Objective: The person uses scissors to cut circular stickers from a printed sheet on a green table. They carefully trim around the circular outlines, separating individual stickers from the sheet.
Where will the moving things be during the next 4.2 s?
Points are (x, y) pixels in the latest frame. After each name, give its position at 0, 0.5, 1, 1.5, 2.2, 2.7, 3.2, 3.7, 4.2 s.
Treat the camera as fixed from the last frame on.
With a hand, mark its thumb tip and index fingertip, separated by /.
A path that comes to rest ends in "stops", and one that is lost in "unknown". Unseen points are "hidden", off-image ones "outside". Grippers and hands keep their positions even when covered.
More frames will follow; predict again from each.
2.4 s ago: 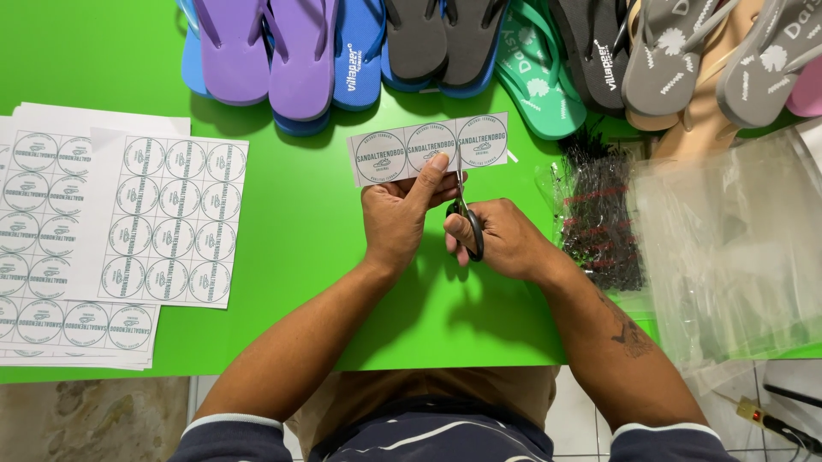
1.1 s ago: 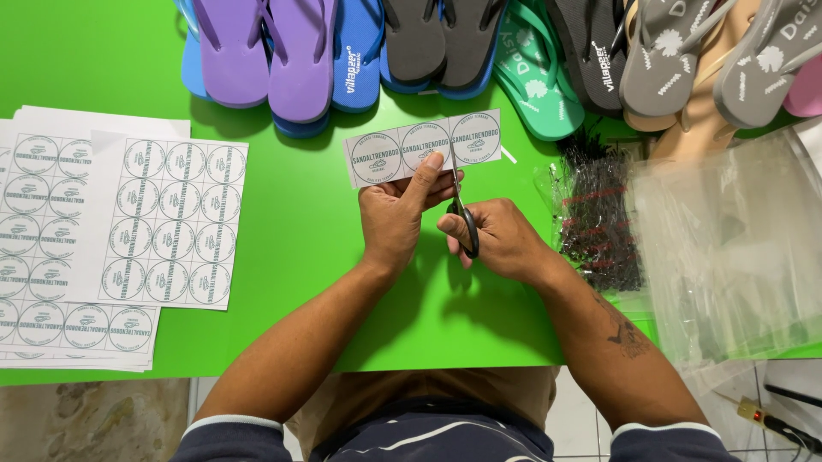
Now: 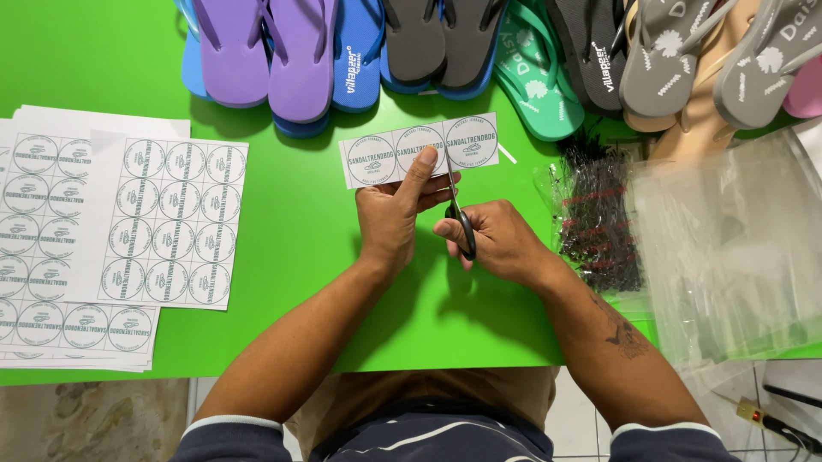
printed sticker strip: (419, 150) (427, 161) (427, 160) (426, 160) (424, 159) (421, 160) (429, 171) stops
left hand: (440, 151)/(437, 153) (450, 157)/(442, 157) (451, 155)/(443, 157) (451, 156)/(442, 156) (452, 155)/(445, 156) (443, 150)/(439, 155) (450, 165)/(435, 157) stops

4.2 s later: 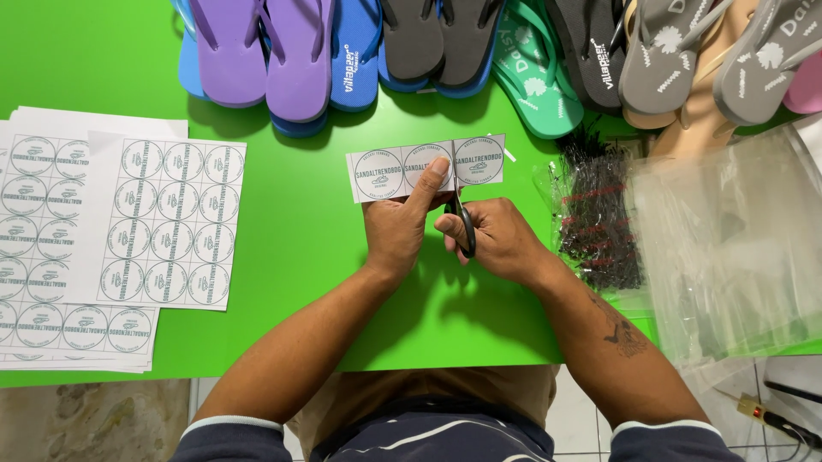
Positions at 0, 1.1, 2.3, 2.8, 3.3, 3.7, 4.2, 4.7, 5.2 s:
black-handled scissors: (459, 207) (460, 204) (459, 203) (447, 212) (516, 161) (512, 163) (494, 173) (509, 172) (552, 167)
printed sticker strip: (426, 168) (428, 170) (429, 171) (389, 162) (377, 143) (390, 148) (362, 152) (391, 158) (440, 150)
square sticker with round logo: hidden hidden hidden (458, 156) (427, 155) (427, 168) (423, 171) (427, 179) (427, 179)
left hand: (448, 163)/(434, 155) (450, 166)/(433, 152) (460, 171)/(435, 151) (441, 161)/(415, 143) (412, 149)/(399, 157) (412, 164)/(402, 166) (397, 129)/(386, 148) (430, 151)/(420, 179) (438, 149)/(429, 167)
right hand: (434, 215)/(449, 251) (435, 212)/(450, 248) (434, 213)/(451, 251) (427, 234)/(455, 261) (482, 159)/(472, 182) (472, 165)/(458, 164) (449, 185)/(442, 175) (465, 178)/(461, 162) (484, 156)/(519, 141)

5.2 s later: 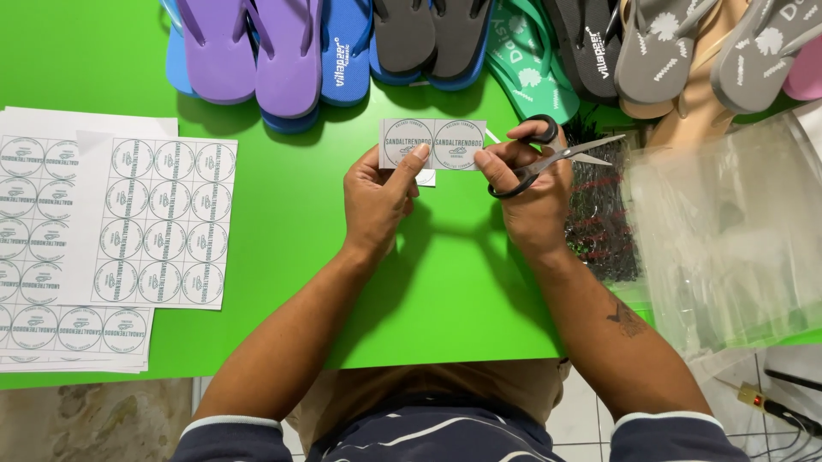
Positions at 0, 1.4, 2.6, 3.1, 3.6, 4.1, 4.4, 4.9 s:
black-handled scissors: (546, 159) (444, 214) (446, 209) stops
printed sticker strip: (432, 144) (404, 121) (429, 140) stops
left hand: (430, 143)/(421, 161) (400, 129)/(394, 133) (421, 146)/(416, 153) stops
right hand: (477, 150)/(513, 134) (432, 217)/(436, 255) (428, 214)/(440, 253) stops

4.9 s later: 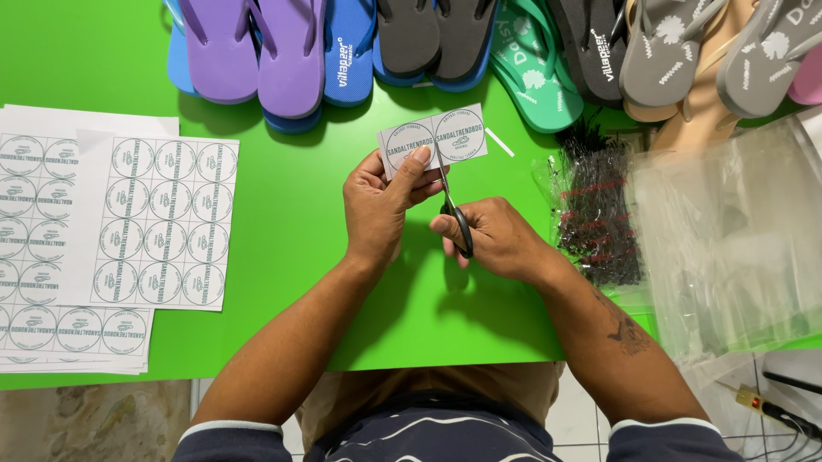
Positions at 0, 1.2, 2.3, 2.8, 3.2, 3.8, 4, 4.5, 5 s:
printed sticker strip: (433, 141) (428, 142) (436, 148) (435, 148) (434, 149) (430, 151) (434, 154) stops

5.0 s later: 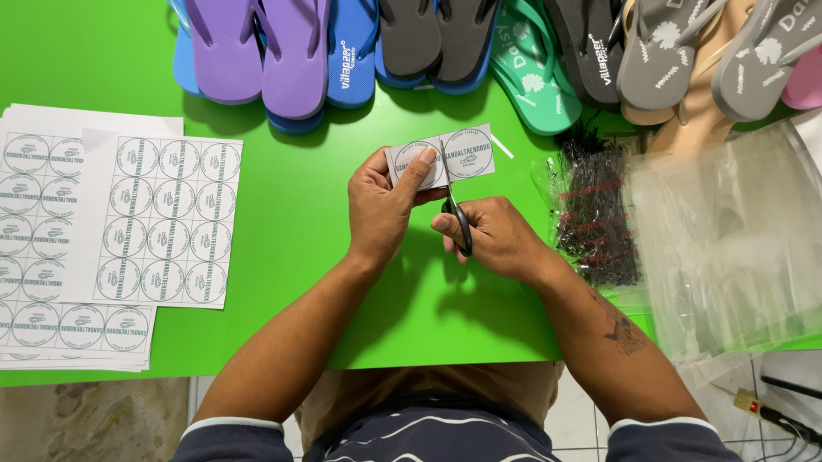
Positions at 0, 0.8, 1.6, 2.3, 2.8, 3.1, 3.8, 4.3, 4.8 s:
black-handled scissors: (452, 204) (451, 204) (451, 204) (453, 203) (453, 202) (451, 202) (449, 205) (444, 214) (508, 164)
printed sticker strip: (439, 158) (440, 157) (441, 163) (443, 167) (443, 165) (440, 166) (414, 177) (401, 174) (372, 148)
square sticker with round logo: hidden hidden hidden hidden hidden hidden (465, 163) (450, 157) (420, 137)
left hand: (432, 151)/(426, 158) (430, 150)/(425, 158) (431, 152)/(425, 160) (436, 154)/(429, 162) (434, 154)/(427, 161) (432, 151)/(424, 150) (449, 167)/(421, 139) (436, 159)/(407, 138) (407, 138)/(382, 121)
right hand: (431, 214)/(447, 251) (431, 213)/(448, 250) (431, 215)/(448, 252) (433, 214)/(449, 248) (432, 213)/(449, 250) (431, 215)/(450, 250) (424, 217)/(449, 254) (421, 230)/(451, 259) (459, 176)/(469, 181)

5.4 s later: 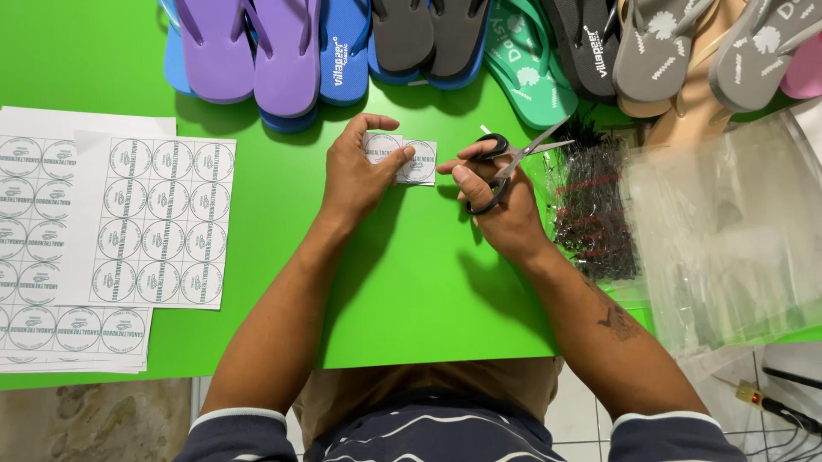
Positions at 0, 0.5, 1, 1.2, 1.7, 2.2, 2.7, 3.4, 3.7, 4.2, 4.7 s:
black-handled scissors: (509, 162) (484, 172) (489, 172) (510, 170) (516, 165) (547, 153) (534, 157) (528, 157) (496, 163) (448, 207) (447, 204)
printed sticker strip: (381, 150) (367, 136) (386, 144) (405, 151) (428, 166) (457, 165) (447, 152) (440, 156) (415, 138) (405, 134) (412, 141)
left hand: (412, 153)/(395, 130) (387, 123)/(379, 109) (397, 123)/(390, 107) (410, 128)/(401, 112) (433, 148)/(428, 127) (456, 178)/(445, 155) (446, 164)/(433, 147) (447, 164)/(440, 168) (426, 144)/(419, 154) (417, 136)/(410, 147) (423, 143)/(416, 155)
right hand: (454, 167)/(457, 159) (432, 186)/(437, 172) (439, 186)/(442, 171) (440, 180)/(461, 160) (440, 189)/(470, 158) (480, 150)/(517, 133) (468, 159)/(503, 139) (463, 164)/(495, 143) (454, 171)/(451, 174) (433, 211)/(438, 241) (430, 208)/(439, 247)

